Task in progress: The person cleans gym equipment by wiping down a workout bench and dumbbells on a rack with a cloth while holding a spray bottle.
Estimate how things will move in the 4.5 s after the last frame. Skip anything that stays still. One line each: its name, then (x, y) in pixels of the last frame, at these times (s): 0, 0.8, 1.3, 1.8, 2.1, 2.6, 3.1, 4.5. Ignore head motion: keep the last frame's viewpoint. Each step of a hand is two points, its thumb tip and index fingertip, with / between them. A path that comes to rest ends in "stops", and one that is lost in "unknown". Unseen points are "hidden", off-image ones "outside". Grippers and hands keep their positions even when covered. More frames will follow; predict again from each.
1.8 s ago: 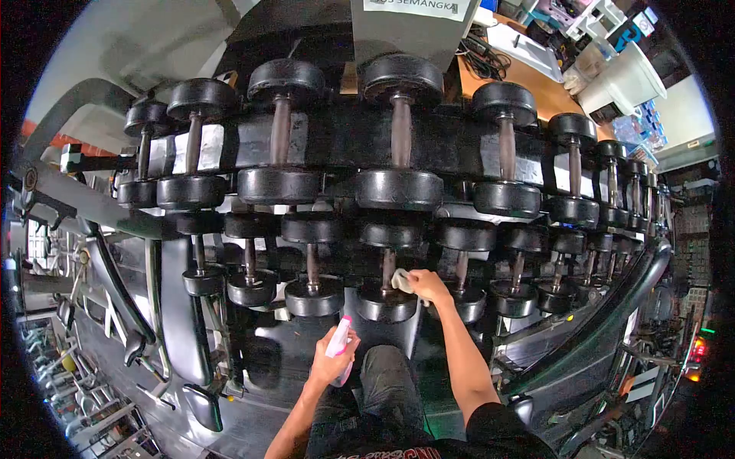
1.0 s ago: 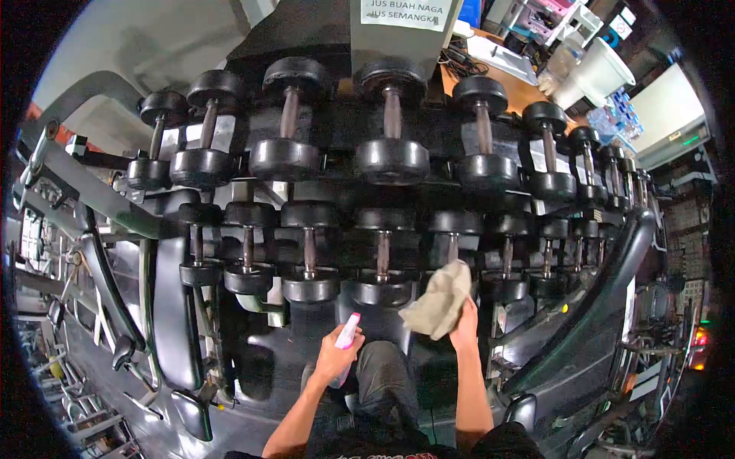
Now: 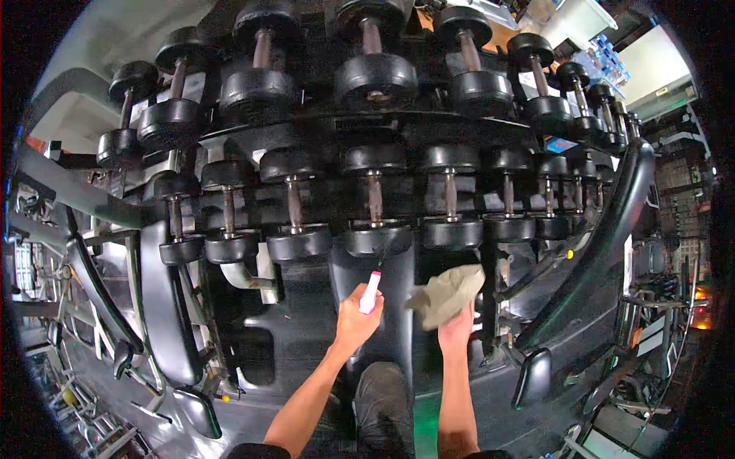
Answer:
white and pink spray bottle: (370, 295) (332, 327) (329, 327) (322, 332) (328, 324) (335, 335) (333, 336) (319, 344)
beige cleaning cloth: (447, 296) (409, 235) (355, 218) (351, 234) (411, 218) (385, 265) (392, 263) (345, 261)
left hand: (380, 296)/(375, 293) (346, 325)/(343, 322) (343, 328)/(339, 325) (335, 333)/(334, 329) (341, 324)/(338, 320) (348, 338)/(346, 334) (347, 337)/(343, 332) (332, 343)/(328, 337)
right hand: (466, 299)/(462, 282) (412, 235)/(402, 229) (347, 261)/(344, 246) (352, 266)/(344, 250) (414, 232)/(415, 225) (396, 250)/(391, 244) (394, 268)/(392, 259) (362, 251)/(357, 247)

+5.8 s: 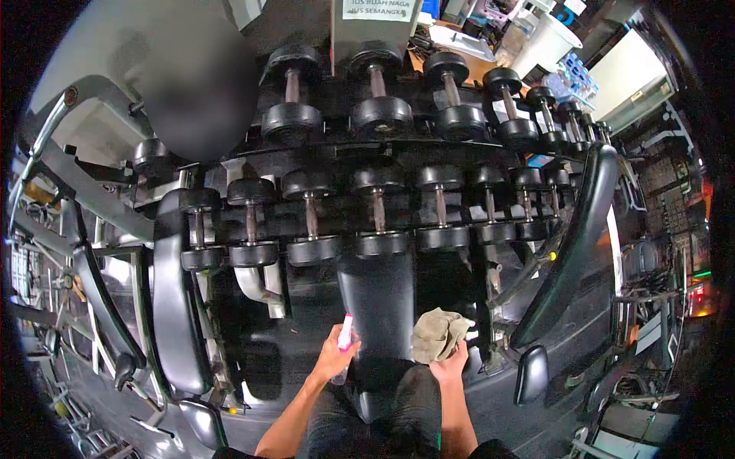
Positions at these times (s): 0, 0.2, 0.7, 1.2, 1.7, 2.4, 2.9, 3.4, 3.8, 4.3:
white and pink spray bottle: (345, 335) (354, 343) (356, 358) (381, 359) (385, 417) outside outside (393, 444) (390, 408) (376, 372)
beige cleaning cloth: (440, 335) (448, 333) (484, 341) (478, 368) (474, 366) (457, 405) (454, 410) (470, 404) (460, 356) (386, 286)
left hand: (358, 343)/(350, 333) (367, 347)/(360, 339) (370, 353)/(363, 353) (391, 357)/(387, 358) (395, 415)/(392, 414) outside outside (402, 444)/(396, 443) (403, 403)/(398, 399) (388, 367)/(385, 365)
right hand: (460, 335)/(448, 322) (467, 331)/(455, 319) (501, 337)/(491, 328) (496, 365)/(485, 357) (490, 361)/(478, 354) (474, 403)/(463, 395) (473, 406)/(460, 399) (488, 401)/(477, 392) (488, 347)/(467, 342) (386, 300)/(380, 286)

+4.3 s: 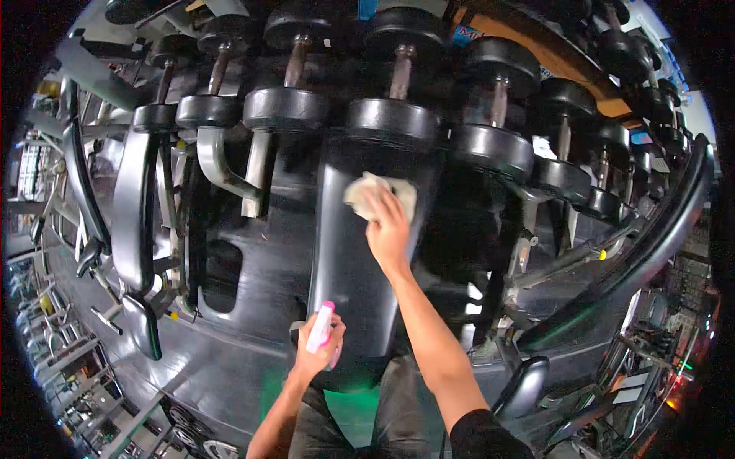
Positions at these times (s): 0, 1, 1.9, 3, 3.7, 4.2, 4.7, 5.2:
white and pink spray bottle: (320, 329) (316, 323) (346, 299) (304, 340) (296, 347) (298, 361) (301, 376) (308, 373)
beige cleaning cloth: (380, 196) (386, 160) (433, 171) (412, 172) (366, 184) (320, 191) (418, 222) (321, 222)
left hand: (341, 327)/(338, 323) (334, 320)/(331, 313) (368, 299)/(367, 290) (326, 338)/(324, 330) (317, 349)/(313, 336) (315, 359)/(312, 346) (317, 367)/(312, 359) (327, 362)/(321, 354)
right hand: (374, 219)/(369, 191) (368, 160)/(372, 141) (433, 180)/(432, 162) (391, 172)/(395, 160) (366, 203)/(352, 190) (306, 214)/(304, 209) (419, 238)/(420, 221) (318, 244)/(309, 236)

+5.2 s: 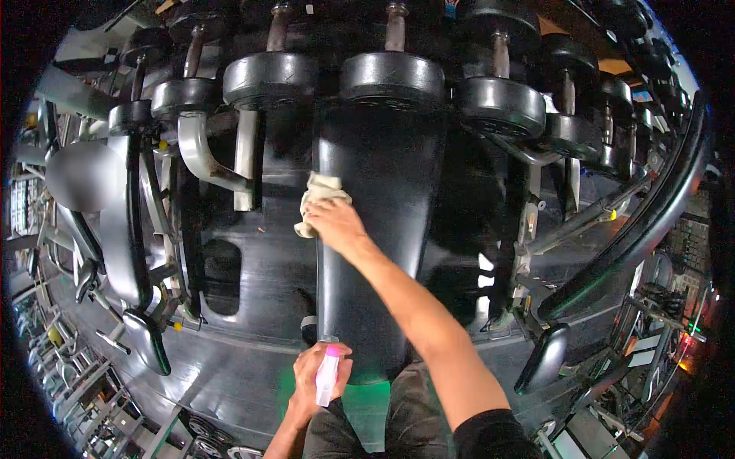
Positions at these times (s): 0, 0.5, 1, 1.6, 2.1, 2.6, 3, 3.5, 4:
white and pink spray bottle: (327, 374) (325, 376) (322, 373) (316, 376) (313, 378) (305, 377) (308, 374) (314, 369) (323, 373)
beige cleaning cloth: (320, 202) (390, 195) (370, 191) (392, 178) (381, 186) (351, 195) (340, 215) (464, 175) (411, 227)
left hand: (347, 358)/(340, 350) (340, 362)/(336, 360) (339, 359)/(334, 358) (340, 363)/(332, 359) (337, 365)/(329, 361) (326, 364)/(319, 359) (330, 360)/(322, 357) (335, 355)/(328, 353) (346, 361)/(339, 356)
right hand: (320, 226)/(309, 219) (384, 219)/(376, 205) (366, 213)/(354, 205) (382, 206)/(390, 172) (361, 197)/(358, 173) (339, 212)/(332, 193) (344, 237)/(326, 223) (466, 172)/(458, 170) (421, 246)/(415, 220)

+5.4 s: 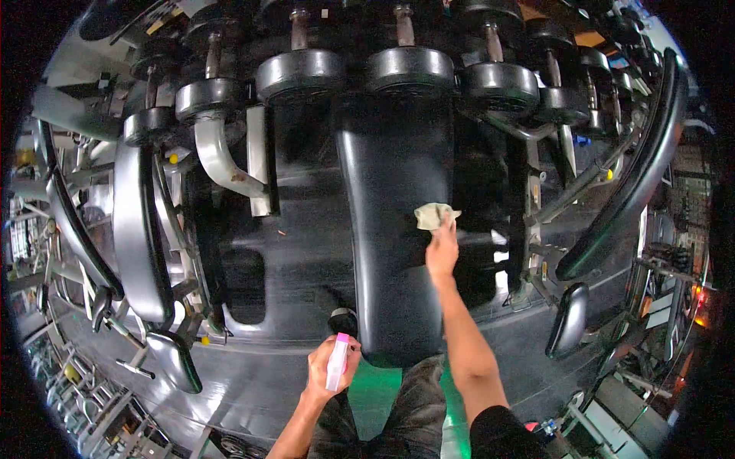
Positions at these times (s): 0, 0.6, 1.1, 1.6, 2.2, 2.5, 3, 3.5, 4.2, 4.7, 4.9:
white and pink spray bottle: (336, 363) (342, 381) (392, 413) (383, 424) (385, 424) (394, 421) (384, 410) (378, 414) (366, 419) (394, 436) (389, 436)
beige cleaning cloth: (435, 217) (433, 230) (348, 252) (449, 254) (349, 270) (419, 269) (371, 286) (436, 297) (395, 302) (449, 309) (447, 305)
left hand: (356, 353)/(349, 349) (360, 368)/(359, 369) (412, 402)/(410, 399) (398, 414)/(394, 412) (403, 413)/(400, 411) (409, 412)/(405, 409) (400, 402)/(397, 400) (393, 408)/(391, 405) (383, 415)/(381, 411) (409, 430)/(407, 428) (403, 431)/(401, 427)
right hand: (437, 233)/(445, 213) (436, 247)/(423, 237) (341, 273)/(339, 270) (455, 267)/(452, 256) (349, 289)/(346, 284) (430, 288)/(412, 284) (353, 305)/(350, 295) (445, 314)/(431, 307) (378, 321)/(371, 311) (454, 316)/(457, 308) (446, 315)/(449, 305)

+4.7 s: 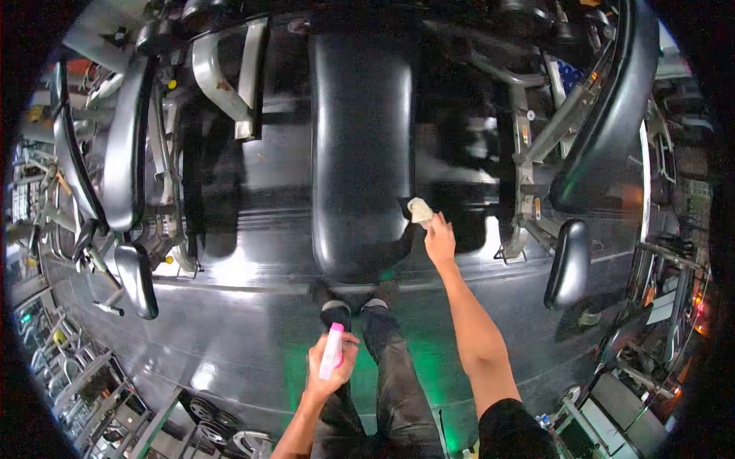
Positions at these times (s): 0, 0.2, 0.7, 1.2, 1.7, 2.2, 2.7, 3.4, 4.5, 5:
white and pink spray bottle: (331, 352) (328, 356) (288, 349) (287, 350) (298, 360) (314, 366) (309, 367) (303, 366) (286, 373) (282, 381)
beige cleaning cloth: (420, 211) (415, 200) (364, 199) (339, 225) (364, 266) (457, 192) (397, 269) (356, 214) (342, 283) (386, 246)
left hand: (353, 347)/(350, 342) (348, 352)/(345, 345) (307, 344)/(304, 339) (306, 346)/(302, 340) (315, 355)/(311, 351) (332, 363)/(328, 358) (326, 367)/(325, 359) (321, 364)/(318, 359) (308, 373)/(307, 367) (305, 384)/(303, 376)
right hand: (426, 220)/(429, 212) (414, 209)/(417, 202) (350, 208)/(344, 186) (308, 244)/(309, 228) (363, 295)/(351, 286) (462, 200)/(464, 193) (400, 280)/(406, 261) (337, 238)/(325, 222) (329, 292)/(323, 275) (393, 249)/(403, 229)

